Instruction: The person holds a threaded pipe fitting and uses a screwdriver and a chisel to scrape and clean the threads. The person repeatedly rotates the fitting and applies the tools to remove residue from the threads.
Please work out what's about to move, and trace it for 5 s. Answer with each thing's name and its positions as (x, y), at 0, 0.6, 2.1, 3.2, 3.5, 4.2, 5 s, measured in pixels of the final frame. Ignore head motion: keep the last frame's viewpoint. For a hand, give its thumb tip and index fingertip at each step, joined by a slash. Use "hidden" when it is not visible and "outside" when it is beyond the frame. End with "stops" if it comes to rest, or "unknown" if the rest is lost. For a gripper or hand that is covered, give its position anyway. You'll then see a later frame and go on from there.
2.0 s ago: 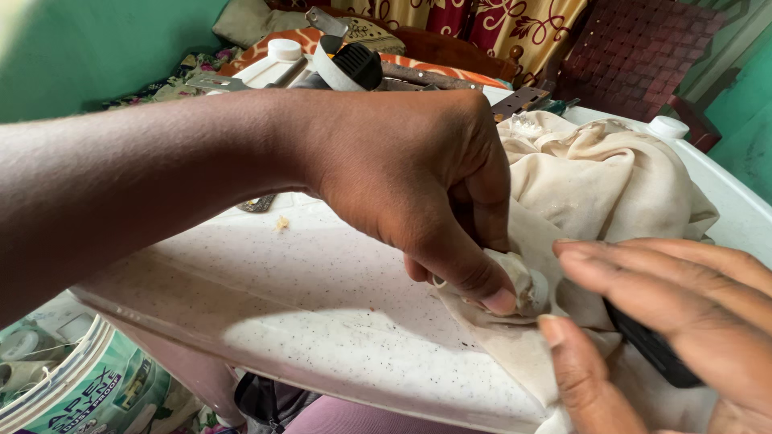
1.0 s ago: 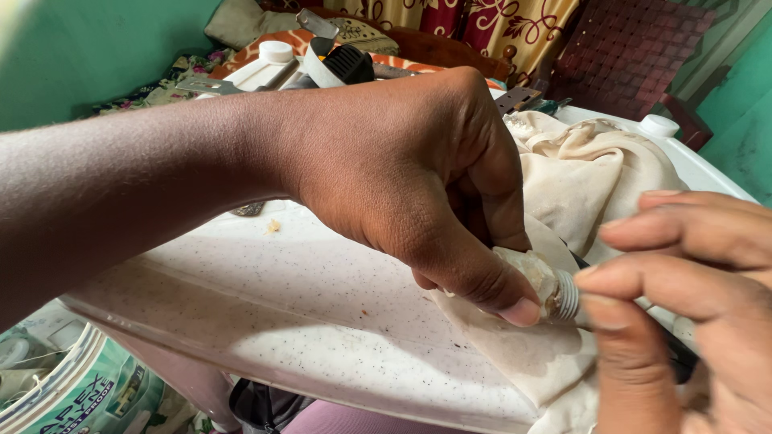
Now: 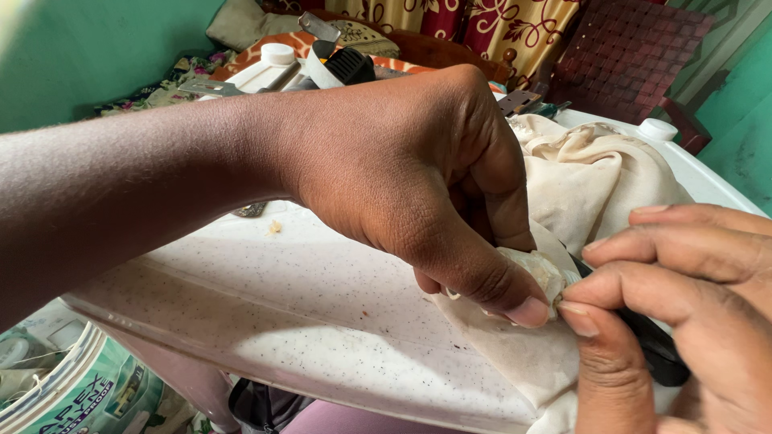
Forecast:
threaded pipe fitting: (539, 278) (552, 311) (618, 256) (605, 262) (614, 257) (642, 253) (602, 243)
left hand: (515, 323)/(503, 281) (521, 354)/(523, 310) (547, 251)/(585, 220) (526, 274)/(582, 212) (529, 275)/(587, 212) (565, 234)/(601, 187) (538, 288)/(555, 151)
right hand: (559, 293)/(585, 298) (555, 334)/(609, 315) (559, 283)/(623, 202) (557, 290)/(605, 203) (559, 290)/(615, 202) (585, 284)/(654, 193) (581, 310)/(659, 218)

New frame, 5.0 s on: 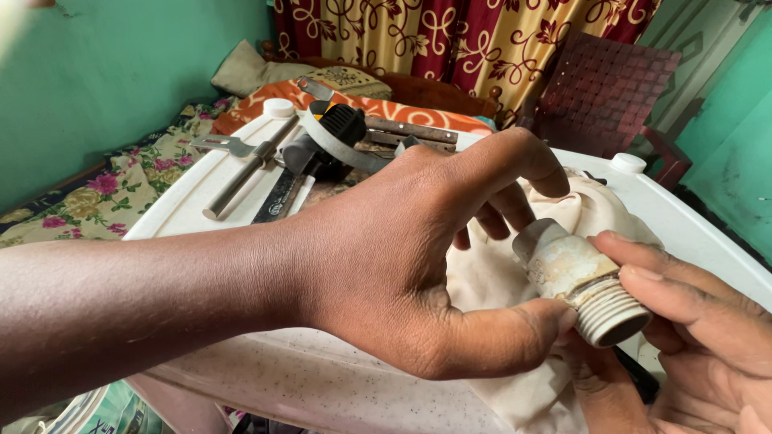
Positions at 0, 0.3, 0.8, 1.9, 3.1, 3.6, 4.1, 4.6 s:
threaded pipe fitting: (577, 280) (563, 281) (561, 287) (582, 290) (587, 315) (590, 316) (589, 293) (590, 280)
left hand: (514, 324)/(529, 201) (524, 333)/(536, 229) (510, 331)/(541, 233) (504, 303)/(563, 257) (500, 320)/(572, 266) (508, 322)/(563, 269) (538, 344)/(599, 238) (525, 307)/(582, 234)
right hand: (569, 340)/(629, 254) (574, 334)/(623, 267) (625, 301)/(593, 275) (564, 319)/(640, 268) (554, 336)/(608, 267) (555, 340)/(604, 268) (578, 336)/(634, 265) (576, 318)/(664, 241)

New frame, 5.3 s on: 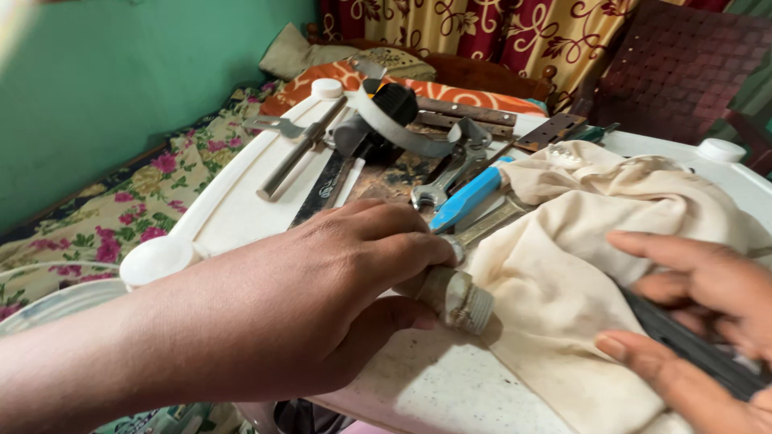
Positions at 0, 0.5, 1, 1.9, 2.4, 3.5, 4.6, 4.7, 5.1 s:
black-handled screwdriver: (685, 342) (618, 328) (565, 317) (496, 300) (584, 327) hidden hidden (622, 372) (615, 379)
left hand: (422, 322)/(452, 264) (426, 326)/(452, 278) (428, 321)/(454, 278) (430, 319)/(455, 274) (433, 329)/(456, 280) (437, 338)/(448, 289) (436, 343)/(439, 299) (435, 340)/(446, 289) (447, 363)/(446, 291)
right hand: (618, 339)/(640, 261) (629, 329)/(618, 271) (583, 335)/(531, 286) (546, 308)/(509, 281) (522, 311)/(507, 283) (526, 325)/(502, 302) (504, 322)/(510, 280) (498, 332)/(499, 280) (501, 317)/(494, 288)

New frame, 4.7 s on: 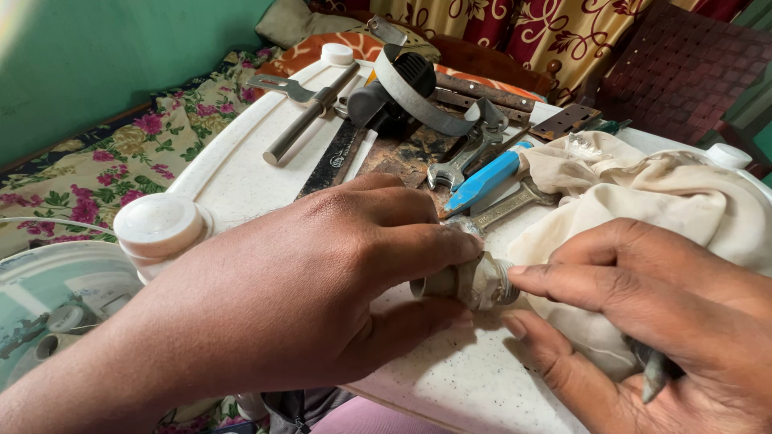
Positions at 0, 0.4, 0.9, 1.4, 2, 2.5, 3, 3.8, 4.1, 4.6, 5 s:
threaded pipe fitting: (473, 282) (471, 289) (462, 284) (465, 277) (458, 275) stops
black-handled screwdriver: (651, 362) (649, 368) (607, 365) (585, 331) (648, 325) (610, 320) (614, 305) (656, 301) (627, 320) (594, 342) (578, 378)
left hand: (454, 322)/(468, 269) (471, 347)/(469, 271) (470, 348)/(425, 306) (469, 338)/(450, 277) (463, 334)/(451, 277) (460, 331)/(419, 293) (460, 331)/(431, 288) (463, 339)/(428, 296) (457, 335)/(443, 283) (452, 332)/(441, 281) (454, 333)/(426, 297)
right hand: (511, 318)/(517, 264) (517, 302)/(514, 271) (502, 296)/(508, 264) (512, 262)/(512, 240) (519, 287)/(526, 162) (500, 278)/(547, 210) (501, 265)/(556, 227) (515, 274)/(535, 165) (509, 277)/(558, 213) (508, 281)/(559, 242) (496, 285)/(565, 267)

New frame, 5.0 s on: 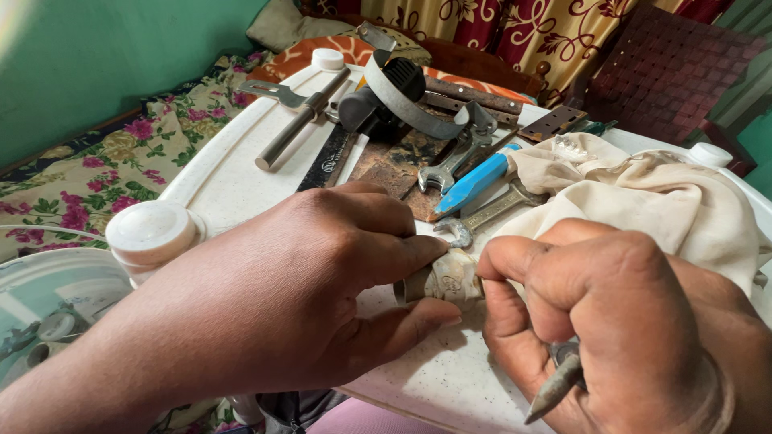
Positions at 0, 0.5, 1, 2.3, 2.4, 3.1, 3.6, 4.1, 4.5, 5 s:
threaded pipe fitting: (445, 277) (443, 258) (443, 265) (447, 265) (447, 264) (444, 268) (442, 268) (445, 268) (449, 264) (442, 262)
black-handled screwdriver: (563, 371) (633, 254) (595, 294) (580, 276) (594, 262) (557, 292) (560, 293) (566, 276) (575, 262) (587, 245)
left hand: (443, 331)/(417, 297) (438, 311)/(395, 287) (438, 320)/(423, 275) (445, 324)/(407, 287) (444, 321)/(410, 284) (443, 324)/(428, 276) (445, 324)/(405, 291) (444, 327)/(422, 283) (446, 320)/(427, 277) (434, 311)/(421, 266)
right hand: (485, 284)/(548, 264) (533, 223)/(530, 205) (491, 290)/(482, 247) (507, 236)/(527, 212) (505, 226)/(515, 204) (482, 282)/(485, 252) (478, 284)/(486, 258) (496, 273)/(497, 238) (571, 200)/(524, 196) (493, 259)/(500, 241)

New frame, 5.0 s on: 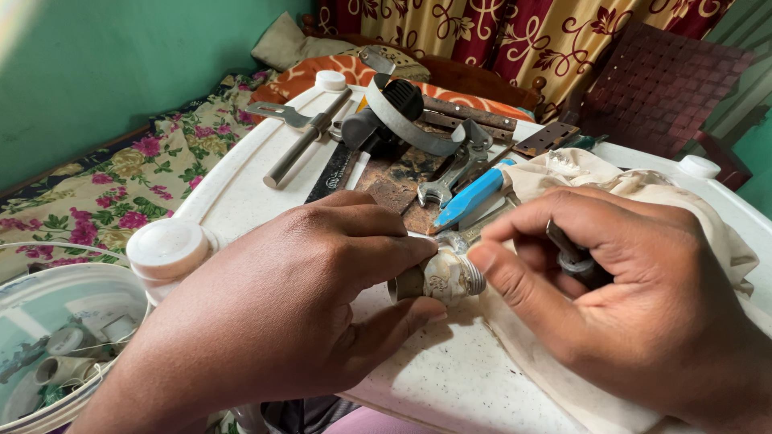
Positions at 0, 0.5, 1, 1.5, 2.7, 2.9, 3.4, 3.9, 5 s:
black-handled screwdriver: (578, 259) (573, 256) (585, 272) (566, 309) (567, 314) stops
left hand: (433, 323)/(421, 279) (430, 320)/(415, 287) (432, 324)/(420, 285) (431, 327)/(412, 285) (432, 323)/(397, 297) (433, 326)/(416, 290) (434, 328)/(408, 296) (434, 329)/(415, 292) (437, 328)/(408, 294)
right hand: (490, 272)/(497, 255) (499, 251)/(524, 270) (509, 274)/(503, 216) (482, 323)/(476, 235) (477, 318)/(496, 245) (479, 320)/(494, 243) (482, 325)/(500, 255) (480, 321)/(496, 247) (482, 322)/(495, 249)

